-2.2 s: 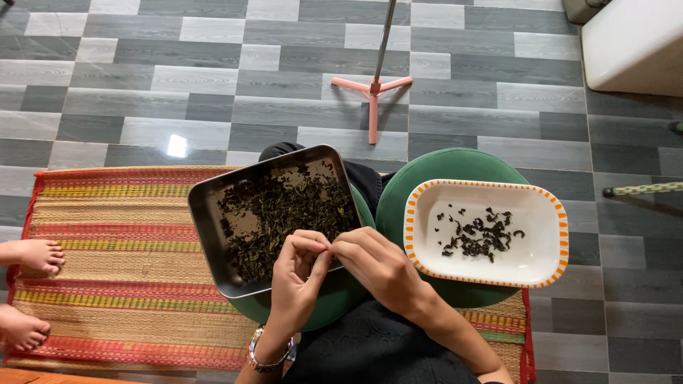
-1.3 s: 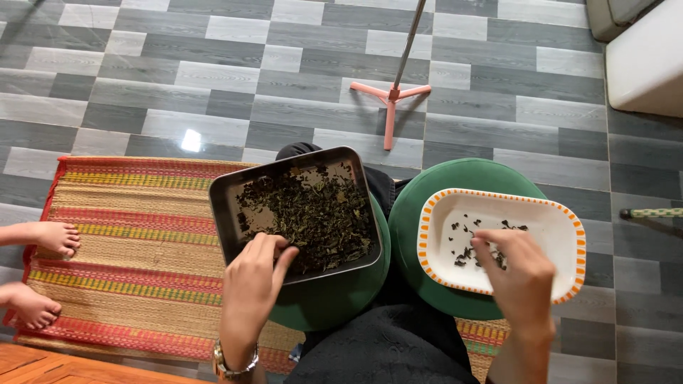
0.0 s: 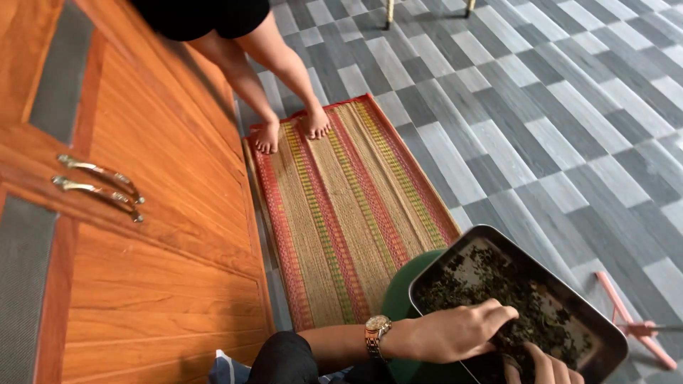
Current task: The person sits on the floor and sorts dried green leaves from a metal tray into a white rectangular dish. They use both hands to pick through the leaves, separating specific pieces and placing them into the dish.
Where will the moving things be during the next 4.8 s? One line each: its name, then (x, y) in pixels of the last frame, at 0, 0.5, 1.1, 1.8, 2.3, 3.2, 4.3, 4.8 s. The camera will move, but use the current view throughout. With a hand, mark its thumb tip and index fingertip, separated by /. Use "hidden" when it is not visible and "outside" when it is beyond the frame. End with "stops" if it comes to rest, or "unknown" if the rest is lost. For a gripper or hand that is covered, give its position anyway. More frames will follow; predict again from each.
dried green leaf piece: hidden hidden hidden hidden (537, 362) outside hidden outside
left hand: (493, 347)/(518, 316) (496, 343)/(499, 334) (501, 341)/(501, 328) (501, 360)/(500, 349) (530, 369)/(534, 358) (540, 367)/(539, 365) (518, 378)/(521, 374) outside/(517, 380)
right hand: (511, 359)/(527, 348) (513, 347)/(514, 343) (512, 343)/(513, 337) (503, 348)/(511, 352) (545, 365)/(541, 368) outside outside outside

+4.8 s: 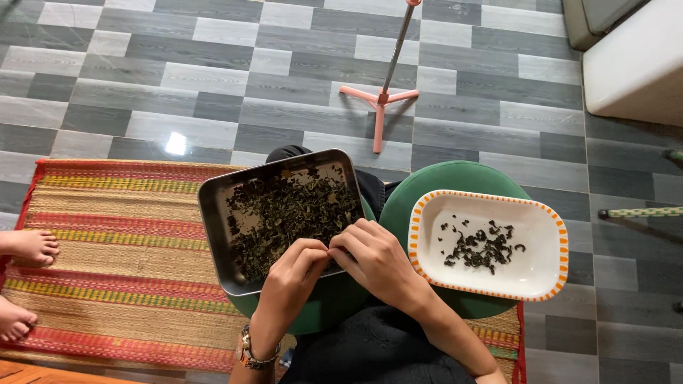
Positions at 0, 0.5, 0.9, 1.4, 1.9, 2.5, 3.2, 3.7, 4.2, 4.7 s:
dried green leaf piece: (329, 251) (389, 239) (495, 237) hidden hidden hidden hidden hidden hidden hidden
left hand: (328, 257)/(323, 257) (324, 253)/(314, 256) (310, 261)/(276, 230) (322, 265)/(295, 221) (307, 244)/(291, 211) (300, 239)/(294, 214) (305, 238)/(300, 220) (311, 234)/(310, 218) (308, 236)/(307, 226) (310, 238)/(304, 227)
right hand: (328, 247)/(336, 249) (390, 238)/(393, 242) (496, 237)/(505, 242) (328, 255)/(327, 214) (323, 243)/(310, 215) (319, 234)/(315, 226) (314, 233)/(314, 228) (319, 225)/(316, 225) (324, 228)/(324, 225) (316, 237)/(316, 231)

